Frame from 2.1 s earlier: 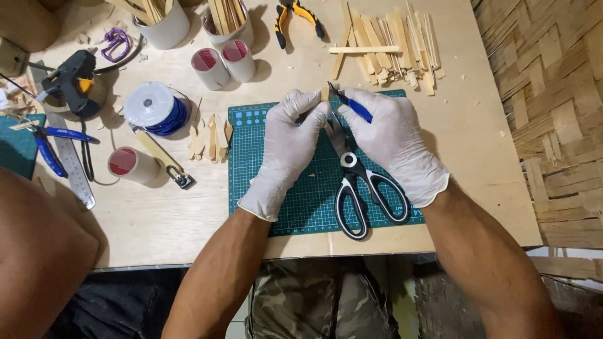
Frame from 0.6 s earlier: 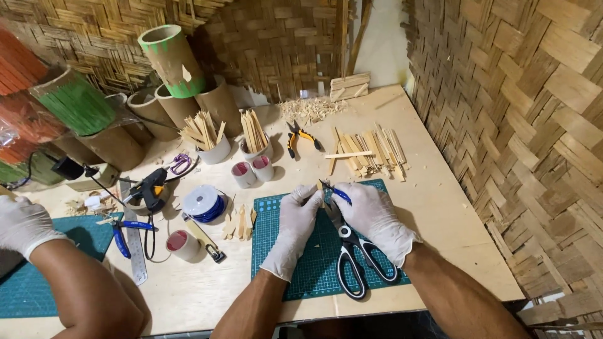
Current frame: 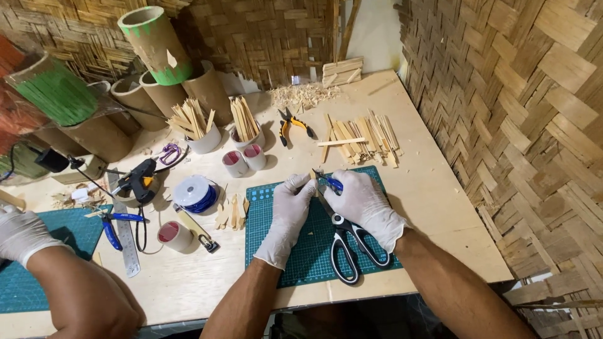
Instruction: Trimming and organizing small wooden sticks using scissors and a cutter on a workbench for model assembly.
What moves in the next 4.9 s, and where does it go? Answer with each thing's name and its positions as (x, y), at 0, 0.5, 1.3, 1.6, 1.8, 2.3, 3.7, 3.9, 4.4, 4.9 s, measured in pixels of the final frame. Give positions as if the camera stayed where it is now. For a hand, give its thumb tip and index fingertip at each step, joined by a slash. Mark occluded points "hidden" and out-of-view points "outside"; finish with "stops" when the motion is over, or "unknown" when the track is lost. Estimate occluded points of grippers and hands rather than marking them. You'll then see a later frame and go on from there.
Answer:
blue-handled cutter: (330, 181) (331, 182) (332, 180) (333, 175) (334, 174) (342, 172) (346, 168) (340, 168) (332, 178) (335, 178)
left hand: (319, 180)/(319, 182) (321, 180)/(320, 180) (323, 180)/(322, 183) (320, 179)/(320, 173) (321, 178)/(320, 170) (325, 185)/(323, 177) (315, 179)/(320, 170) (315, 179)/(318, 173) (311, 177)/(311, 169) (314, 180)/(317, 169)
right hand: (321, 187)/(332, 184) (321, 188)/(336, 187) (329, 183)/(338, 182) (326, 179)/(333, 175) (323, 175)/(326, 171) (324, 174)/(328, 177) (322, 175)/(323, 178) (319, 172)/(322, 169) (315, 179)/(320, 180) (325, 180)/(331, 178)

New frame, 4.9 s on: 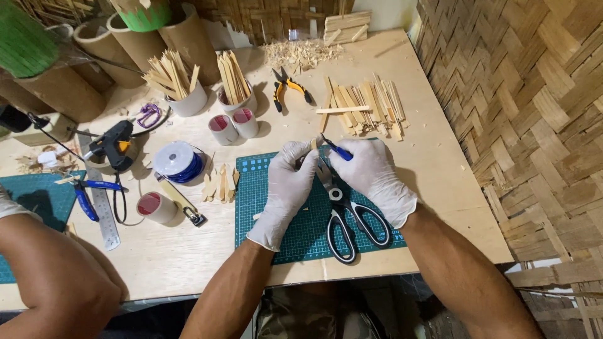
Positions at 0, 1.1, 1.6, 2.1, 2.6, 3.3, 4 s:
left hand: (315, 151)/(319, 139) (317, 154)/(319, 143) (318, 156)/(319, 146) (318, 155)/(321, 144) (315, 154)/(316, 143) (316, 153)/(318, 144) (319, 153)/(316, 155)
right hand: (326, 152)/(333, 150) (327, 157)/(331, 149) (330, 157)/(331, 149) (330, 156)/(332, 148) (324, 167)/(334, 152) (325, 167)/(338, 155) (326, 159)/(339, 160)

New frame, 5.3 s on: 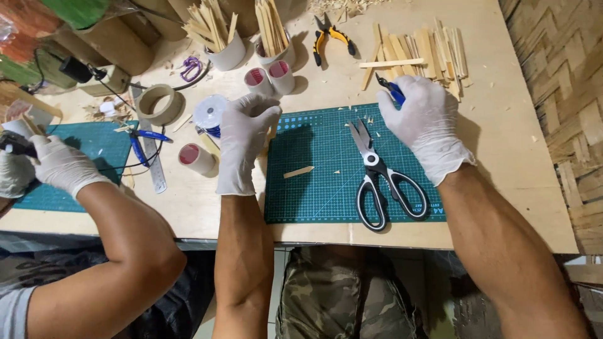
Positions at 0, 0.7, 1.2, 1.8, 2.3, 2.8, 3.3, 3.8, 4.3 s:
blue-handled cutter: (394, 90) (394, 91) (392, 90) (392, 90) (395, 89) (396, 88) (385, 100) (373, 109) (382, 107)
small pointed wooden stick: (299, 171) (301, 172) (296, 169) (304, 170) (288, 148) (281, 149) (349, 88) (342, 101) (344, 109)
left hand: (281, 111)/(280, 100) (295, 175)/(296, 167) (291, 177)/(291, 166) (290, 176)/(290, 175) (285, 153)/(288, 149) (286, 149)/(287, 142) (348, 97)/(347, 100) (355, 100)/(355, 92) (360, 111)/(351, 92)
right hand: (379, 95)/(394, 93) (379, 95)/(394, 92) (377, 94)/(393, 93) (376, 94)/(392, 93) (377, 91)/(391, 90) (379, 92)/(391, 92) (356, 108)/(361, 111) (346, 117)/(348, 132) (363, 107)/(362, 112)

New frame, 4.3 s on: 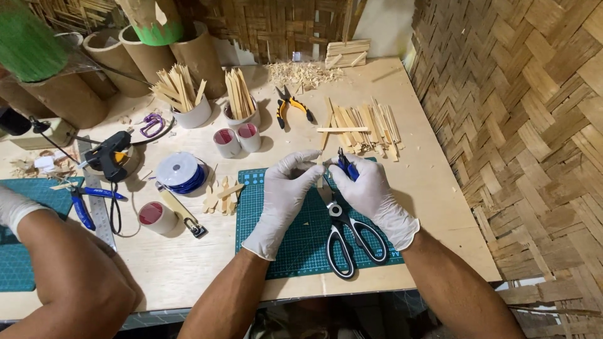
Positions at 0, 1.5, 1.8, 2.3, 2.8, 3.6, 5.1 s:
right hand: (330, 166)/(330, 170) (319, 171)/(328, 187) (329, 168)/(335, 173) (332, 175)/(330, 165) (337, 177)/(331, 165) (335, 181)/(333, 172) (328, 171)/(336, 177)

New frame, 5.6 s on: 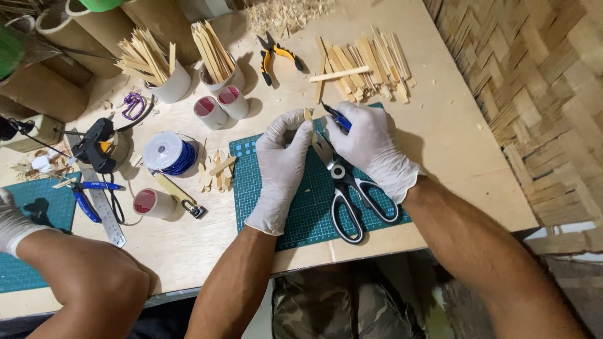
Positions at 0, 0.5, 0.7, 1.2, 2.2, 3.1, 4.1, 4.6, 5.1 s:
blue-handled cutter: (338, 118) (336, 120) (338, 119) (338, 120) (339, 121) (350, 99) (350, 98) (379, 72) (360, 99)
small pointed wooden stick: (308, 117) (306, 116) (309, 123) (309, 129) (314, 123) hidden hidden hidden hidden
left hand: (314, 122)/(311, 121) (311, 120)/(308, 114) (308, 115)/(313, 109) (313, 125)/(319, 113) (316, 122)/(315, 118) (273, 133)/(272, 126) (203, 149)/(202, 150) (296, 98)/(299, 85) (317, 108)/(320, 98)
right hand: (325, 116)/(335, 119) (314, 131)/(315, 135) (306, 134)/(312, 141) (308, 136)/(312, 145) (328, 126)/(324, 120) (337, 117)/(337, 122) (333, 116)/(338, 125) (358, 83)/(361, 92) (334, 108)/(348, 93)

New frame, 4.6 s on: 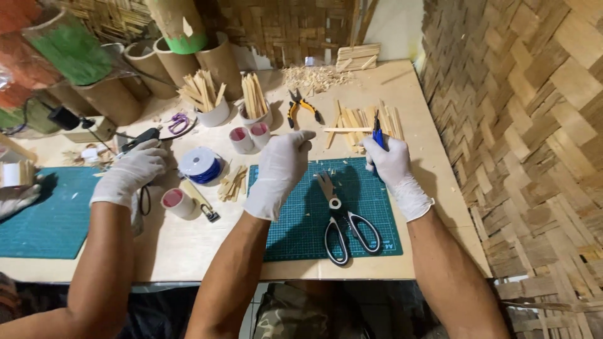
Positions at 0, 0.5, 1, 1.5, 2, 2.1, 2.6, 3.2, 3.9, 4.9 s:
blue-handled cutter: (378, 135) (361, 152) (293, 149) (280, 149) (262, 150) (258, 149) (256, 147) (255, 145) (251, 143) (269, 145)
black and white scissors: (338, 212) (338, 212) (338, 212) (325, 206) (332, 200) (311, 189) stops
left hand: (311, 142)/(315, 133) (326, 152)/(330, 146) (276, 128)/(304, 123) (261, 126)/(286, 128) (233, 124)/(262, 124) (228, 122)/(258, 124) (237, 121)/(263, 123) (234, 119)/(261, 120) (229, 118)/(257, 119) (258, 119)/(281, 123)
right hand: (361, 140)/(362, 147) (340, 155)/(352, 146) (319, 203)/(335, 176) (337, 238)/(347, 206) (368, 229)/(372, 211) (340, 234)/(339, 224) (321, 166)/(315, 168) (326, 172)/(336, 182) (294, 148)/(297, 138) (383, 191)/(388, 194)

